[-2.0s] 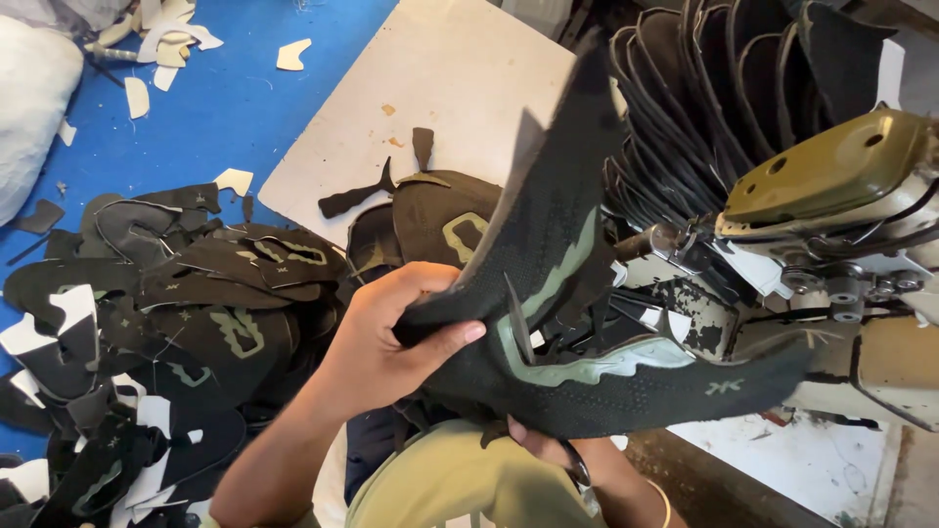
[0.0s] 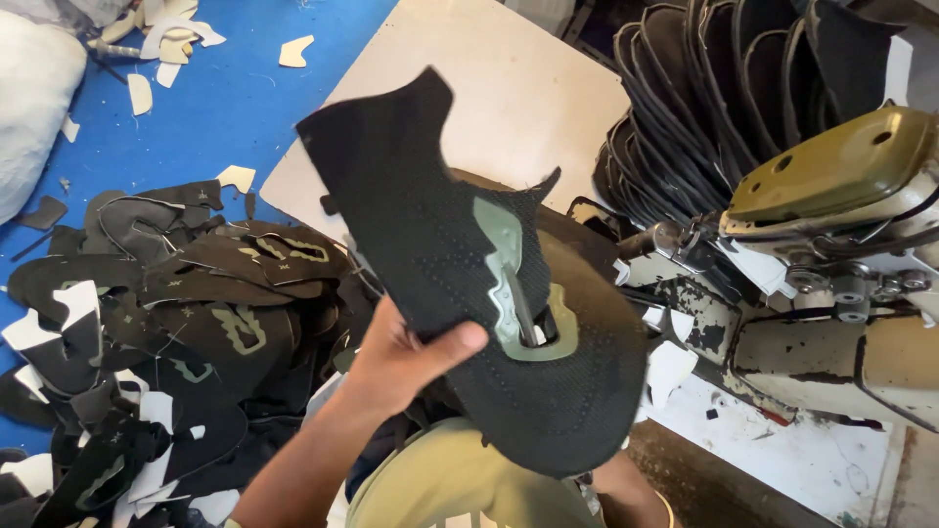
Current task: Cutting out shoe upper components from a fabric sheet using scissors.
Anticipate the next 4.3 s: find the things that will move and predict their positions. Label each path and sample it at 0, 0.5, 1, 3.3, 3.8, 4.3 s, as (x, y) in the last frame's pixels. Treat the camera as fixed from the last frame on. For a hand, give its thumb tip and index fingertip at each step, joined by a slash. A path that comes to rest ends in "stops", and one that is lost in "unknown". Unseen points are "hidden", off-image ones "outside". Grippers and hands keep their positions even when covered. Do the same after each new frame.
black shoe upper with green trim: (491, 301) (491, 324) (484, 313) (510, 350) (487, 356) (488, 361)
left hand: (475, 338)/(477, 301) (492, 347)/(490, 312) (464, 307)/(461, 271) (480, 328)/(473, 294) (454, 301)/(448, 281) (447, 295)/(449, 281)

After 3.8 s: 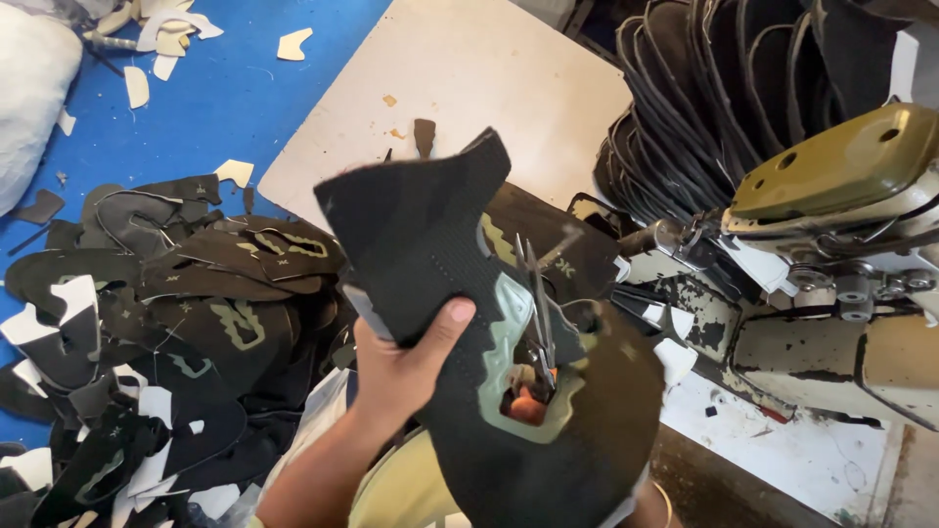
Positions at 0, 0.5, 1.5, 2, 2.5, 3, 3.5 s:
metal scissors: hidden (537, 350) (532, 351) (548, 347) (555, 349) (562, 368) (557, 352)
black shoe upper with green trim: (491, 359) (492, 364) (490, 369) (214, 353) (170, 342) stops
black shoe upper with green trim and excess fabric: (521, 238) (521, 238) (521, 238) (521, 238) (521, 238) (627, 284) (513, 257)
left hand: (458, 305)/(453, 285) (451, 298)/(453, 284) (452, 301)/(454, 286) (90, 320)/(61, 279) (371, 290)/(312, 273) (487, 297)/(490, 277) (414, 248)/(426, 223)

